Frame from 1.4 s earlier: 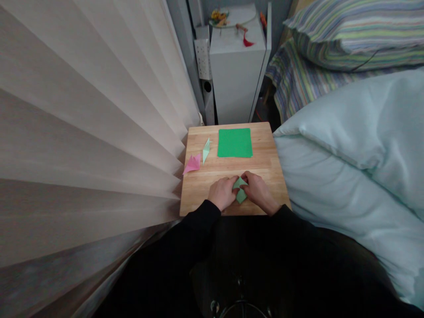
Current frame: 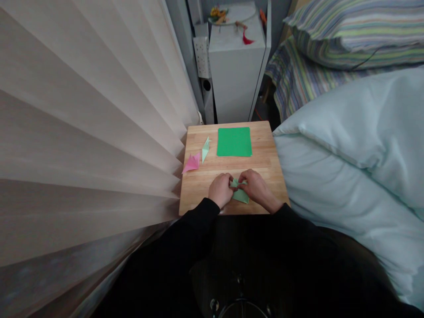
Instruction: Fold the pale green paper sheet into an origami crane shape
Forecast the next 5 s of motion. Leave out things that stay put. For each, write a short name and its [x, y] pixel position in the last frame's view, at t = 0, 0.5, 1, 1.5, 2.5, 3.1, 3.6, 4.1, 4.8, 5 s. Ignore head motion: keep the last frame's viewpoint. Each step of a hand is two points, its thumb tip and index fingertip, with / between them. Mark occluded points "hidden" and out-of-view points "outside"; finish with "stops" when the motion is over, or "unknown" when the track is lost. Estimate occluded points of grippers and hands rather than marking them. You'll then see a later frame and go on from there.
pale green origami paper sheet: [240, 192] [239, 184] [241, 192] [242, 190] [242, 190] [233, 194] [234, 176] stops
left hand: [235, 188]/[233, 183] [240, 177]/[237, 173] [243, 182]/[242, 180] [241, 181]/[245, 176] [241, 183]/[242, 182] [235, 177]/[230, 169] [236, 189]/[233, 175] [245, 197]/[242, 176] stops
right hand: [241, 185]/[240, 184] [240, 174]/[242, 176] [246, 180]/[247, 182] [246, 180]/[247, 181] [246, 180]/[246, 185] [244, 184]/[246, 189] [245, 177]/[243, 182] [245, 176]/[244, 181] [246, 176]/[247, 179] [246, 176]/[247, 179]

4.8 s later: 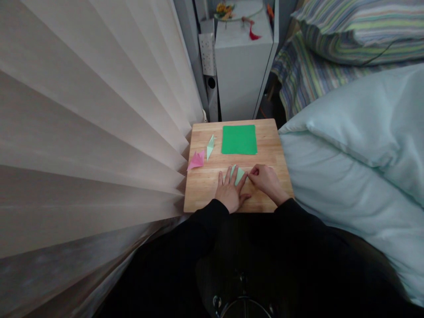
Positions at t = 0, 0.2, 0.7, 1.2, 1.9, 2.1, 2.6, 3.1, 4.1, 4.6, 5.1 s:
pale green origami paper sheet: [237, 175] [236, 173] [236, 173] [237, 177] [237, 175] [234, 169] [234, 170] [235, 170] [231, 168] [237, 175] [238, 175]
left hand: [249, 195]/[247, 174] [251, 193]/[247, 175] [249, 191]/[246, 177] [232, 191]/[227, 177] [238, 196]/[233, 178] [237, 190]/[232, 174] [237, 187]/[231, 172] [237, 188]/[230, 171] [233, 186]/[235, 176] [233, 186]/[233, 185] [244, 179]/[236, 177]
right hand: [251, 174]/[251, 177] [251, 175]/[251, 177] [251, 175]/[252, 177] [252, 175]/[252, 177] [252, 172]/[251, 175] [240, 180]/[235, 174] [245, 182]/[240, 169] [253, 178]/[248, 168] [242, 184]/[235, 174] [254, 170]/[246, 163] [249, 170]/[247, 166]

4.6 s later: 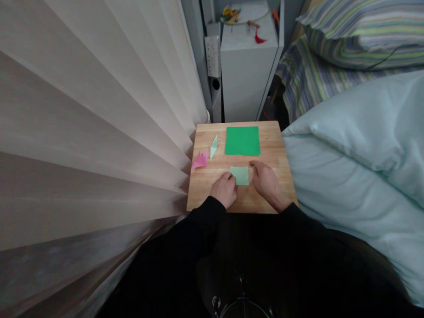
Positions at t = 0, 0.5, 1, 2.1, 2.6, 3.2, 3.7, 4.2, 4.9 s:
left hand: [236, 186]/[235, 185] [246, 180]/[238, 177] [238, 166]/[240, 168] [247, 175]/[247, 178] [242, 171]/[242, 171] [240, 170]/[241, 165] stops
right hand: [256, 171]/[249, 164] [251, 171]/[250, 167] [249, 169]/[250, 164] [247, 172]/[248, 176] [250, 169]/[248, 171] [248, 172]/[247, 169] [248, 172]/[245, 168] [249, 171]/[246, 166] [247, 171]/[249, 170]

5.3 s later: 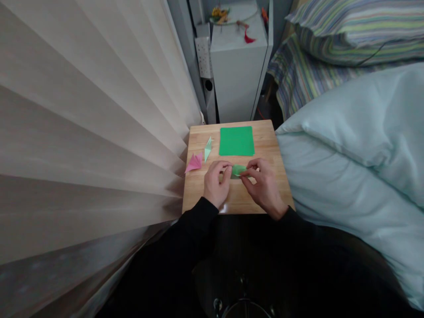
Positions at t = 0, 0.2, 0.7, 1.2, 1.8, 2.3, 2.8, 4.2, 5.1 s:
left hand: [230, 168]/[234, 168] [230, 175]/[229, 166] [226, 173]/[224, 166] [228, 177]/[232, 169] [229, 181]/[237, 174] [237, 184]/[237, 172] [241, 188]/[236, 169] [237, 173]/[241, 172] [234, 183]/[234, 184]
right hand: [243, 174]/[241, 179] [239, 178]/[237, 183] [238, 183]/[236, 187] [240, 183]/[237, 186] [239, 180]/[231, 181] [241, 191]/[240, 174] [240, 190]/[245, 172] [245, 173]/[241, 171] [239, 181]/[237, 179]

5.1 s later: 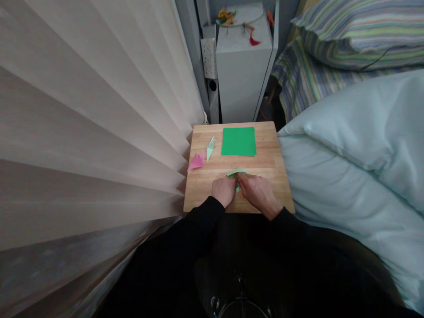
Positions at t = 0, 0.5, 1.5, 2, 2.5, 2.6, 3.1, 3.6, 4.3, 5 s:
pale green origami paper sheet: [237, 177] [239, 181] [238, 158] [238, 157] [238, 172] [238, 173] [247, 174] [244, 173] [240, 176] [241, 173]
left hand: [236, 182]/[235, 184] [238, 183]/[240, 181] [237, 157]/[230, 149] [237, 162]/[232, 153] [226, 169]/[231, 166] [231, 170]/[235, 167] [260, 195]/[249, 154] [240, 168]/[244, 166] [240, 167]/[243, 171] [235, 167]/[242, 158]
right hand: [241, 180]/[238, 179] [246, 177]/[242, 178] [231, 180]/[231, 162] [230, 180]/[230, 166] [249, 170]/[252, 157] [247, 169]/[249, 158] [245, 167]/[250, 177] [245, 167]/[246, 173] [238, 176]/[243, 171] [236, 175]/[236, 183]

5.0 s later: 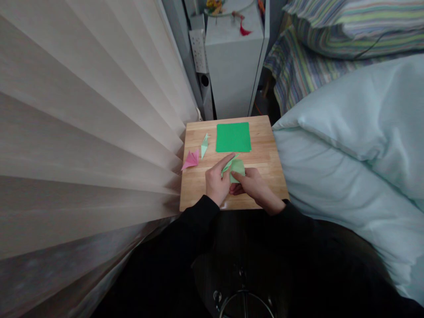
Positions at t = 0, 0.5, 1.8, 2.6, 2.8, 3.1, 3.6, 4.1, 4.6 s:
pale green origami paper sheet: [236, 170] [232, 175] [230, 182] [231, 183] [231, 186] [231, 183] [234, 185] stops
left hand: [230, 164]/[236, 155] [232, 164]/[229, 175] [234, 171]/[234, 172] [234, 174]/[236, 174] [238, 175]/[236, 173] [236, 172]/[234, 165] [234, 172]/[232, 172] [237, 173]/[231, 169] [236, 172]/[230, 167]
right hand: [230, 172]/[232, 180] [241, 173]/[240, 173] [233, 173]/[235, 181] [232, 179]/[238, 184] [231, 180]/[237, 184] [232, 176]/[233, 177] stops

